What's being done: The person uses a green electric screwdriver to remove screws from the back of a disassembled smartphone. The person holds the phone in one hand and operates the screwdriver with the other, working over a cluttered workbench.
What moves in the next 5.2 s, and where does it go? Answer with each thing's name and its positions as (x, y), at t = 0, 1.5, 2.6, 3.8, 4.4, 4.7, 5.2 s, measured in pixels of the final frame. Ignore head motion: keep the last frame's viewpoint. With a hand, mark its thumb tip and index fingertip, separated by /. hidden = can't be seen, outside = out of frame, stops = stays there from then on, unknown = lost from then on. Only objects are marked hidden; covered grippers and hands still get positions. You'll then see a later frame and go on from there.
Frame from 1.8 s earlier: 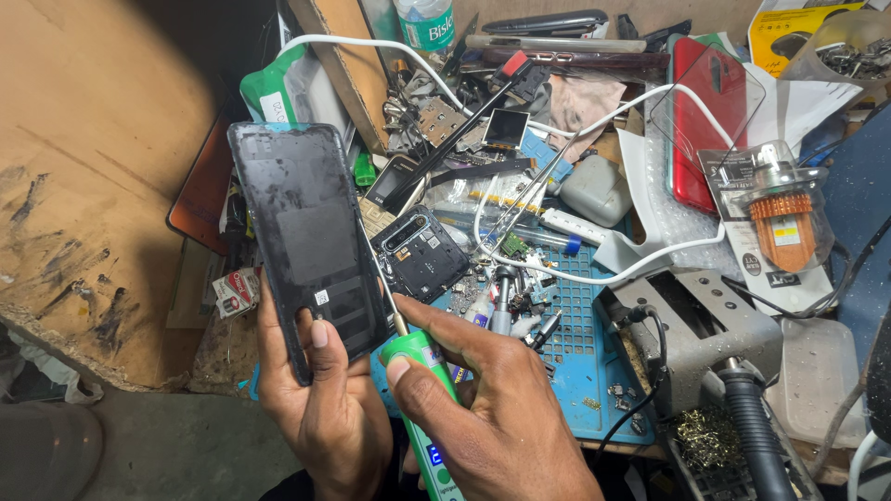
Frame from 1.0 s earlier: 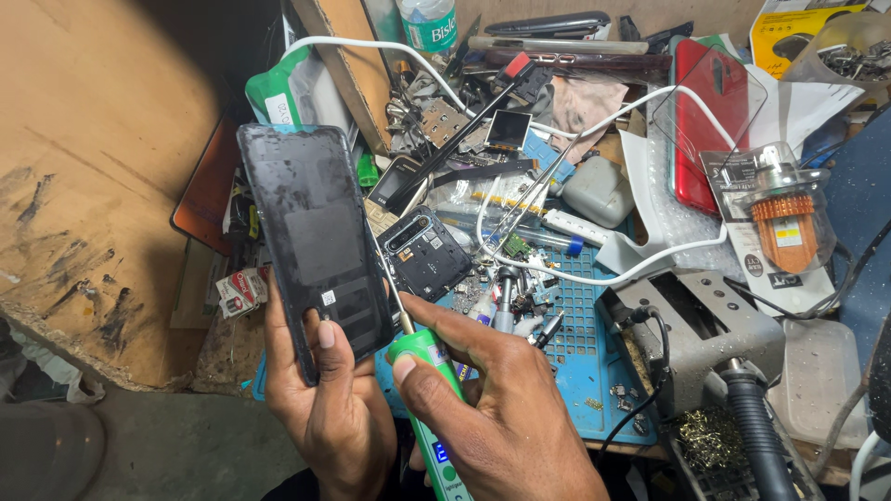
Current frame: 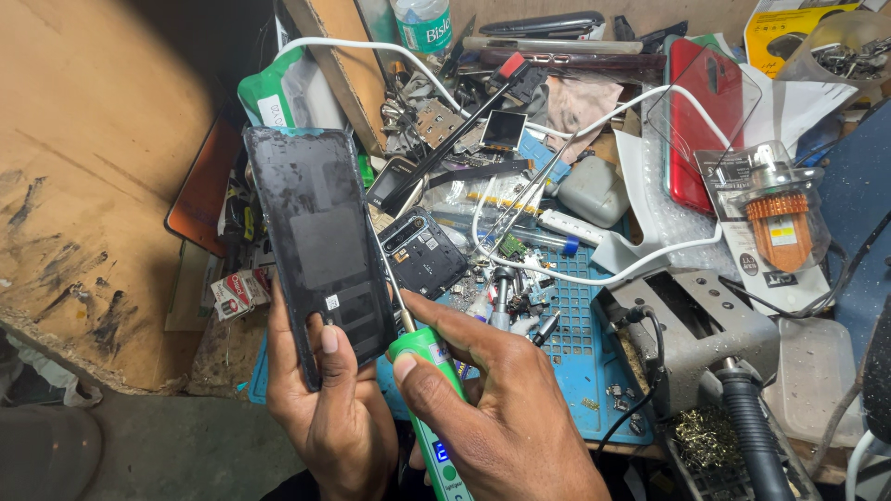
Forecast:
black phone back cover: (322, 252) (330, 252) (343, 253) (356, 255) (395, 255) (352, 256) (327, 255)
green electric screwdriver: (436, 409) (441, 407) (449, 404) (459, 404) (463, 402) (475, 393) (455, 408)
left hand: (324, 327)/(294, 264) (333, 327)/(301, 266) (347, 333)/(309, 271) (360, 335)/(326, 272) (376, 348)/(352, 282) (345, 333)/(318, 272) (327, 327)/(298, 266)
right hand: (409, 368)/(396, 296) (410, 361)/(407, 296) (417, 354)/(411, 289) (427, 350)/(416, 286) (435, 347)/(433, 281) (447, 333)/(450, 267) (421, 359)/(416, 291)

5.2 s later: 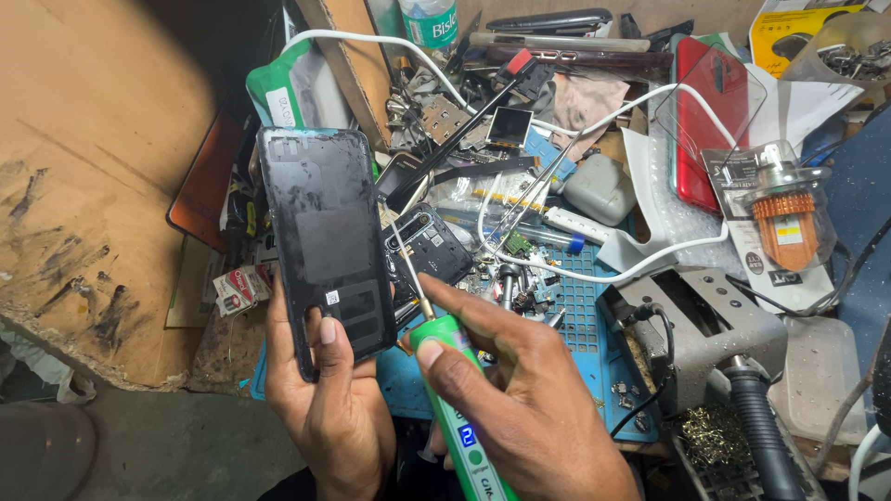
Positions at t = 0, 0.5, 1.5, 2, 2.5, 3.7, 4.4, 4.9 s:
black phone back cover: (329, 249) (329, 247) (336, 251) (358, 252) (368, 252) (391, 257) (400, 258) (404, 261)
green electric screwdriver: (458, 404) (457, 407) (461, 403) (470, 399) (477, 397) (493, 390) (499, 388) (502, 388)
left hand: (329, 322)/(299, 261) (330, 324)/(294, 260) (337, 323)/(303, 265) (357, 329)/(327, 264) (366, 327)/(334, 264) (378, 329)/(352, 275) (383, 334)/(362, 281) (386, 335)/(365, 281)
right hand: (425, 354)/(419, 286) (425, 358)/(417, 294) (430, 352)/(417, 285) (441, 341)/(423, 283) (445, 340)/(432, 274) (465, 329)/(455, 268) (472, 325)/(464, 260) (475, 323)/(467, 257)

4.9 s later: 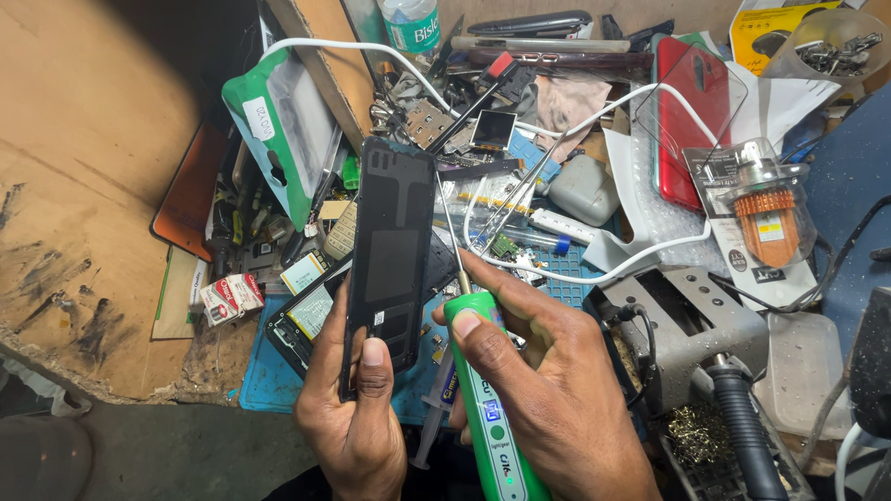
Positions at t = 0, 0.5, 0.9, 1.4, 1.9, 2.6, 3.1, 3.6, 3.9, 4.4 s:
black phone back cover: (390, 266) (390, 266) (390, 265) (391, 264) (392, 264) (392, 266) (390, 266) (351, 266) (311, 264) (328, 277)
green electric screwdriver: (487, 391) (487, 391) (487, 390) (485, 391) (485, 392) (484, 391) (484, 390) (478, 390) (458, 399) (418, 406)
left hand: (372, 341)/(352, 286) (374, 340)/(353, 285) (374, 341)/(352, 289) (375, 343)/(351, 292) (376, 344)/(350, 292) (377, 342)/(350, 290) (372, 343)/(350, 292) (341, 333)/(308, 272) (307, 327)/(246, 273) (302, 339)/(294, 310)
right hand: (459, 326)/(452, 260) (463, 329)/(460, 257) (464, 327)/(459, 259) (460, 328)/(459, 256) (458, 331)/(456, 259) (457, 331)/(454, 259) (460, 324)/(463, 257) (453, 325)/(456, 255) (424, 353)/(423, 277) (375, 440)/(359, 341)

